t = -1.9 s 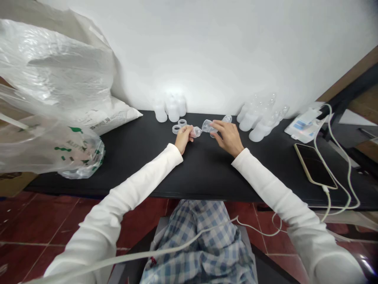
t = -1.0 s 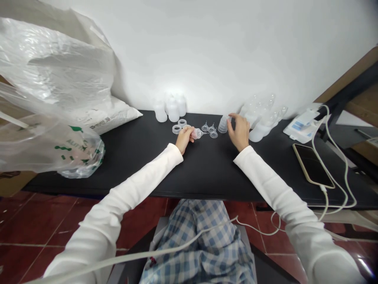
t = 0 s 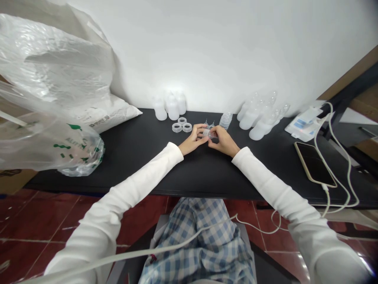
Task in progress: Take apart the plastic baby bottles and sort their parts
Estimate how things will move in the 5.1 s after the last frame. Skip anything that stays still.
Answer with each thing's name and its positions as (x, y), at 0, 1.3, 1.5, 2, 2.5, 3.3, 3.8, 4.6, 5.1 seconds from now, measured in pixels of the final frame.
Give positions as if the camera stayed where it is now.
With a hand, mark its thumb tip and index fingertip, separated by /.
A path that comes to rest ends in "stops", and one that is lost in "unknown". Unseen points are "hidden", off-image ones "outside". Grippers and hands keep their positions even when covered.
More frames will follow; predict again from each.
translucent screw ring: (206, 133) (200, 137) (200, 137) (200, 135) (196, 133) (194, 134) (195, 130) (195, 130) (193, 126)
clear silicone nipple: (209, 133) (203, 137) (203, 136) (205, 135) (208, 133) (215, 136) (218, 136) stops
left hand: (211, 138)/(205, 128) (205, 128)/(200, 136) (202, 129)/(200, 134) (201, 131)/(198, 133) (199, 137)/(199, 128) (195, 136)/(191, 133) (190, 133)/(193, 125) (191, 133)/(191, 125) (193, 134)/(197, 127)
right hand: (208, 140)/(210, 136) (206, 140)/(202, 139) (206, 138)/(203, 139) (210, 136)/(204, 136) (210, 136)/(205, 131) (217, 138)/(215, 135) (219, 138)/(217, 135) (234, 119)/(230, 118) (265, 108)/(274, 101)

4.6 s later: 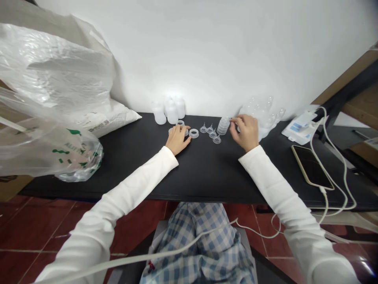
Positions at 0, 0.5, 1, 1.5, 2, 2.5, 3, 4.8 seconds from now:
translucent screw ring: (194, 133) (191, 130) (190, 127) stops
frosted baby bottle body: (261, 131) (256, 134) (265, 127) (279, 126) (210, 138) (199, 136) (192, 130) (172, 116)
clear bottle cap: (272, 119) (273, 115) (280, 114) (296, 112) (234, 136) (220, 140) (216, 132) (224, 128)
translucent screw ring: (268, 125) hidden hidden hidden (228, 137) (215, 139) (208, 131) (218, 128)
clear silicone nipple: hidden hidden hidden hidden hidden hidden (214, 131) (222, 128)
left hand: (190, 137)/(189, 128) (192, 138)/(195, 131) (191, 137)/(190, 125) (190, 136)/(185, 124) (204, 149)/(201, 127) (198, 135)/(190, 130) (186, 124)/(187, 127) (158, 114)/(163, 116)
right hand: (232, 123)/(228, 122) (261, 112)/(269, 105) (267, 114)/(270, 108) (286, 104)/(287, 109) (241, 124)/(234, 130) (223, 129)/(217, 141) (211, 138)/(211, 127) (220, 136)/(212, 133)

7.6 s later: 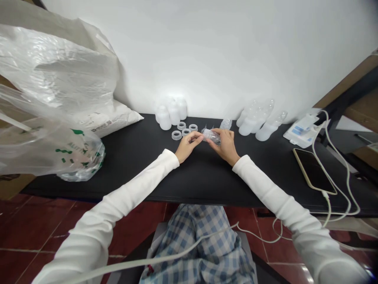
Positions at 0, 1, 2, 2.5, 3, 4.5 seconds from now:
clear bottle cap: (214, 136) (223, 126) (236, 120) (229, 119) stops
translucent screw ring: (206, 135) (191, 135) (190, 135) (190, 134) (202, 131) (203, 135)
clear silicone nipple: (211, 136) (197, 135) (196, 135) (196, 134) (207, 133) (207, 137)
left hand: (205, 137)/(203, 139) (189, 127)/(187, 135) (188, 128)/(188, 134) (191, 130)/(190, 134) (200, 136)/(199, 135) (202, 138)/(198, 137)
right hand: (205, 139)/(210, 132) (221, 131)/(220, 121) (230, 123)/(239, 110) (232, 123)/(229, 121) (214, 136)/(213, 128) (207, 140)/(204, 140)

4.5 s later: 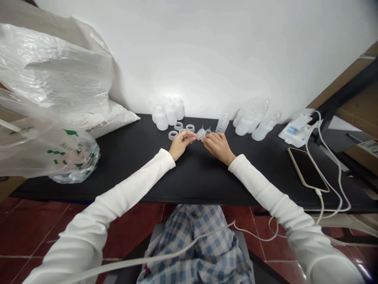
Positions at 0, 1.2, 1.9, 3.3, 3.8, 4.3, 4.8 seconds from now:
translucent screw ring: (200, 135) (199, 138) (197, 138) (165, 128) (169, 130) stops
clear silicone nipple: (204, 136) (202, 138) (201, 139) hidden hidden (246, 133) (228, 140)
left hand: (198, 138)/(195, 137) (199, 137)/(196, 136) (196, 138)/(194, 136) (164, 126)/(162, 125) (166, 130)/(163, 125) (168, 133)/(167, 130) (175, 141)/(180, 132)
right hand: (204, 140)/(201, 140) (203, 141)/(202, 145) (204, 144)/(200, 146) (235, 125)/(228, 130) (244, 140)/(248, 137) (246, 140)/(242, 135) (225, 143)/(229, 140)

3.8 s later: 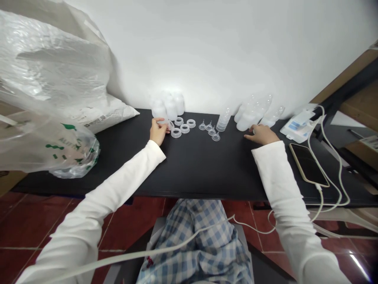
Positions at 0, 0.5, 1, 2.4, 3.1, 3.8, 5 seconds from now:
clear silicone nipple: hidden (247, 129) (229, 135) (222, 135) (222, 135) (222, 135) hidden
frosted baby bottle body: (267, 121) (267, 121) (267, 121) (267, 121) (264, 127) (272, 126) (199, 133)
clear cap with ring and nipple: (278, 114) (278, 114) (278, 114) (278, 114) (278, 113) (294, 113) (218, 135)
left hand: (166, 126)/(163, 120) (168, 128)/(167, 125) (175, 137)/(180, 128) (187, 131)/(189, 122) (196, 129)/(196, 127) (187, 133)/(188, 126) (194, 128)/(190, 126)
right hand: (245, 135)/(249, 132) (247, 136)/(243, 130) (226, 138)/(230, 136) (237, 123)/(235, 125) (268, 114)/(283, 102) (283, 110)/(298, 102) (223, 125)/(217, 132)

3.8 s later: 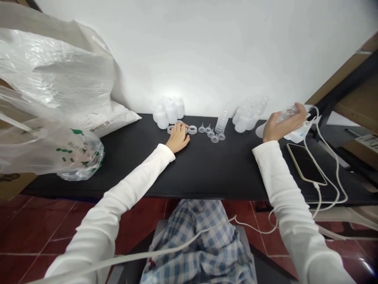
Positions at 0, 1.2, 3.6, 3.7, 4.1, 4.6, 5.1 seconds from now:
frosted baby bottle body: (267, 127) (198, 134) (178, 118) (177, 118) (171, 113) (191, 110) (191, 109)
clear cap with ring and nipple: (288, 114) (216, 137) (216, 128) stops
left hand: (187, 136)/(188, 128) (194, 131)/(189, 128) (163, 119)/(173, 120) (163, 118)/(172, 120) (179, 118)/(168, 115) (195, 118)/(189, 113) (195, 117)/(186, 108)
right hand: (278, 112)/(292, 104) (221, 127)/(215, 134) (213, 132)/(216, 124) stops

